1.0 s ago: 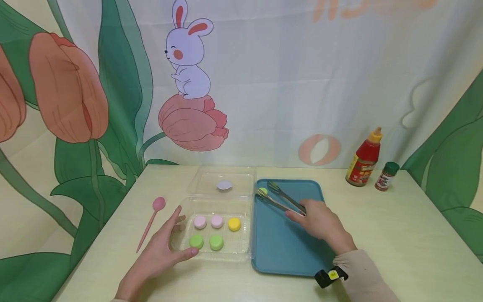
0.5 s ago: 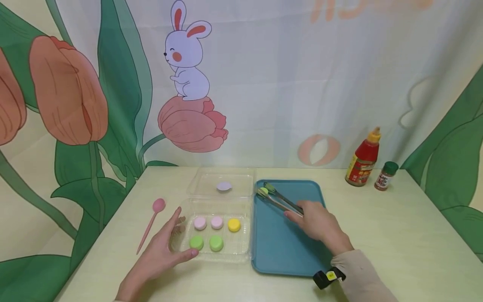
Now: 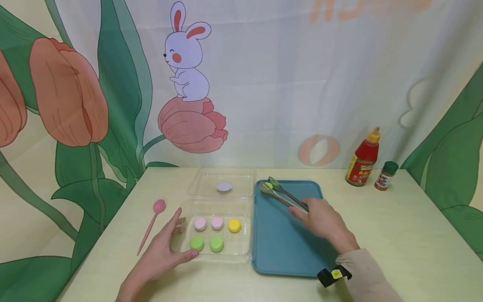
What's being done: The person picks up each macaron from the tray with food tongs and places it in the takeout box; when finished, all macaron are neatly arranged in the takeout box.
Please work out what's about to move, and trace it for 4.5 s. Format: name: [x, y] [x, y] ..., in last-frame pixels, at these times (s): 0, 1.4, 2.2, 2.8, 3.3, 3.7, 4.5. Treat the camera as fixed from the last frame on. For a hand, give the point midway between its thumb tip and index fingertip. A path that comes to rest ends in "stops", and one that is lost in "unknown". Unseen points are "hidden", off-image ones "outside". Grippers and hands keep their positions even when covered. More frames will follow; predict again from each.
metal food tongs: [293, 202] [265, 236] [261, 236] [268, 224] [325, 176] [389, 193] [388, 225]
green macaron: [268, 186] [233, 233] [235, 243] stops
right hand: [292, 208] [273, 240] [268, 239] [275, 229] [323, 190] [381, 191] [382, 224]

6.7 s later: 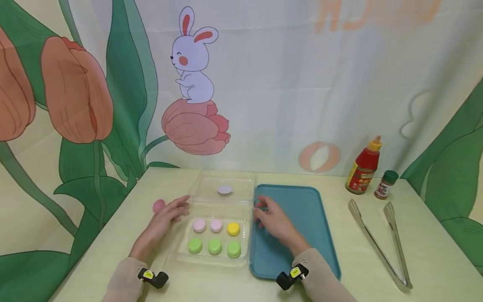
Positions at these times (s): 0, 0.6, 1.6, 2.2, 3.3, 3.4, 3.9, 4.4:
clear plastic takeout box with hinged lid: [217, 221] [217, 217] [212, 230] stops
left hand: [192, 198] [188, 196] [186, 201] [188, 200] [174, 230] stops
right hand: [255, 199] [253, 197] [250, 203] [248, 229] [247, 231] stops

